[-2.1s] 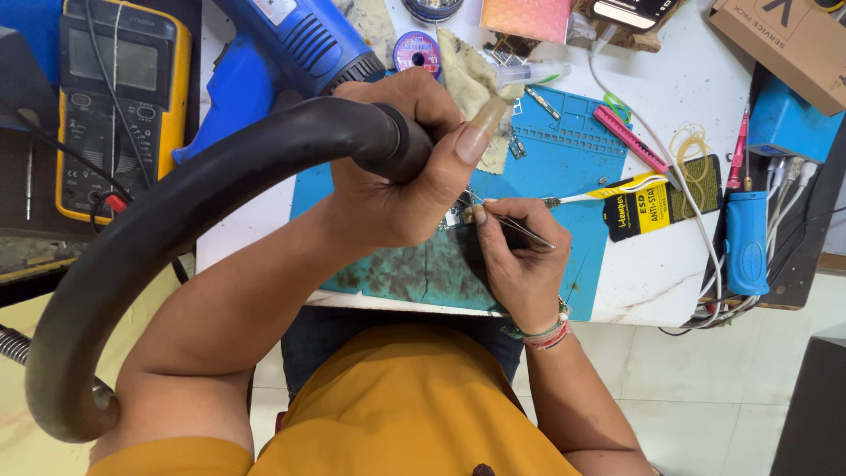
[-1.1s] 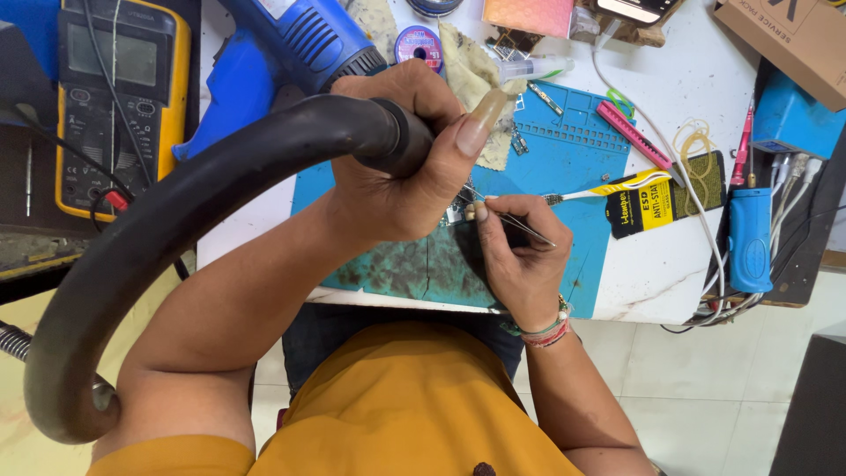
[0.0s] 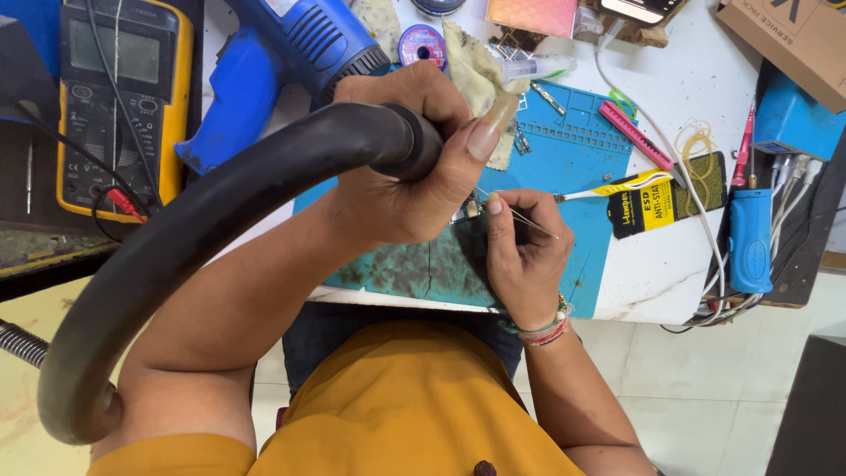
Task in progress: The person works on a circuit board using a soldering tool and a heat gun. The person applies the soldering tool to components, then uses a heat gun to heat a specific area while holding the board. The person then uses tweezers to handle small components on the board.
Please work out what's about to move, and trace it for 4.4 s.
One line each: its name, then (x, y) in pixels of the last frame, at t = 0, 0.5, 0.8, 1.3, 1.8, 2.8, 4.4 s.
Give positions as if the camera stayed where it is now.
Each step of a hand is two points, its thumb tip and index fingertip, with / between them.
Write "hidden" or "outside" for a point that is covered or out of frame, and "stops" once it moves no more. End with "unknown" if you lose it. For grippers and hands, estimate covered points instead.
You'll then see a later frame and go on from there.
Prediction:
left hand: (490, 121)/(457, 143) (491, 129)/(457, 143) (491, 130)/(456, 142) (498, 135)/(460, 146) (502, 139)/(460, 152) (512, 143)/(481, 160) (511, 139)/(462, 166)

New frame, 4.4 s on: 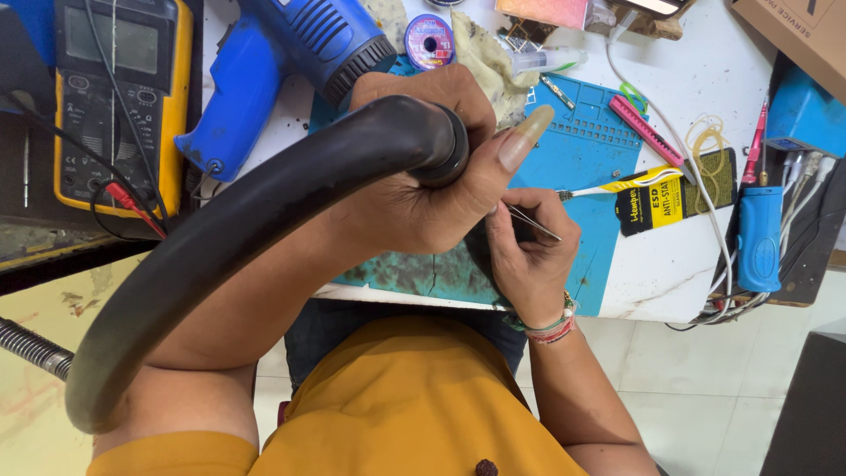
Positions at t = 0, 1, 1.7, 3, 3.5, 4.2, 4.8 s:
black hot air gun with hose: (436, 145) (435, 148) (434, 148) (424, 142) (426, 145) (422, 142) (416, 128)
left hand: (527, 138)/(475, 166) (525, 138)/(485, 158) (523, 139)/(478, 160) (510, 126)/(470, 142) (515, 127)/(473, 144) (510, 125)/(472, 141) (505, 106)/(467, 132)

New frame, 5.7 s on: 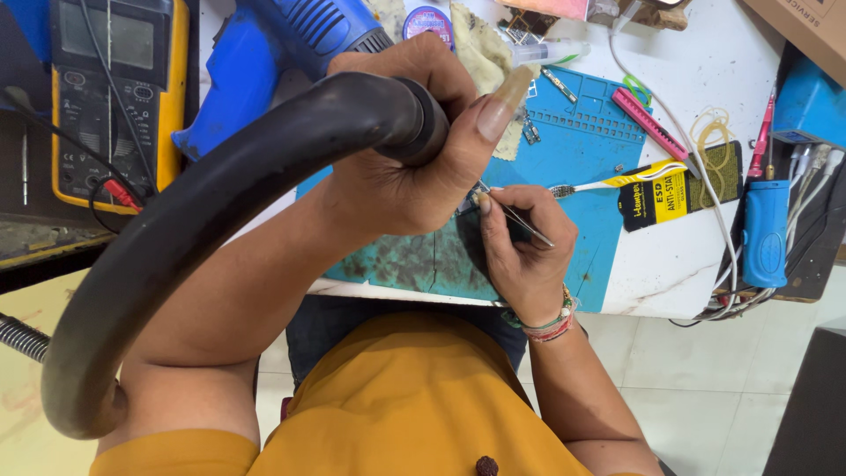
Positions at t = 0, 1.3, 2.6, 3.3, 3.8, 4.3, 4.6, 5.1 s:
left hand: (503, 99)/(463, 128) (500, 98)/(464, 127) (497, 95)/(460, 124) (499, 99)/(459, 125) (500, 101)/(457, 129) (504, 104)/(460, 132) (503, 110)/(462, 134) (509, 116)/(466, 140)

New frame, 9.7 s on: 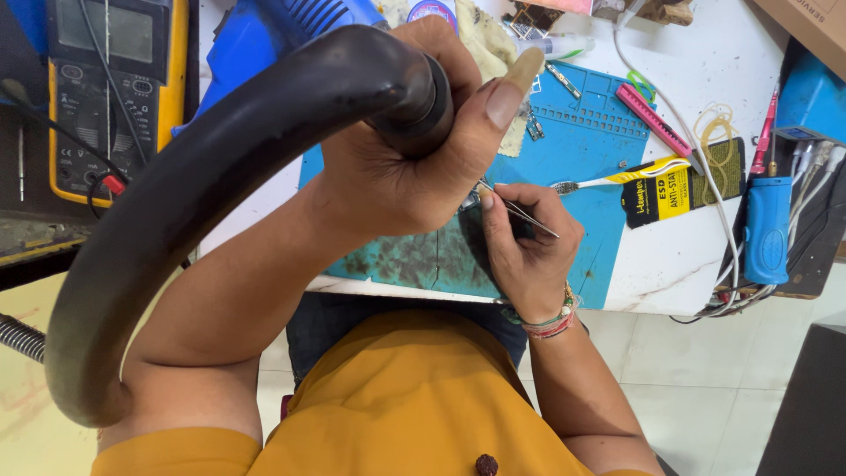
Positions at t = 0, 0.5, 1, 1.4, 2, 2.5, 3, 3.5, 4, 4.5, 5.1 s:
black hot air gun with hose: (412, 107) (414, 106) (419, 110) (424, 115) (427, 119) (428, 119) (418, 106) (410, 93) (400, 82) stops
metal tweezers: (518, 210) (514, 213) (509, 216) (509, 217) stops
left hand: (514, 97)/(479, 123) (517, 100)/(485, 126) (510, 104)/(466, 124) (510, 112)/(472, 126) (515, 114)/(472, 137) (516, 116)/(477, 137) (510, 104)/(471, 126) (501, 87)/(464, 118) (488, 71)/(458, 97) (487, 69)/(457, 95) (484, 69)/(453, 103)

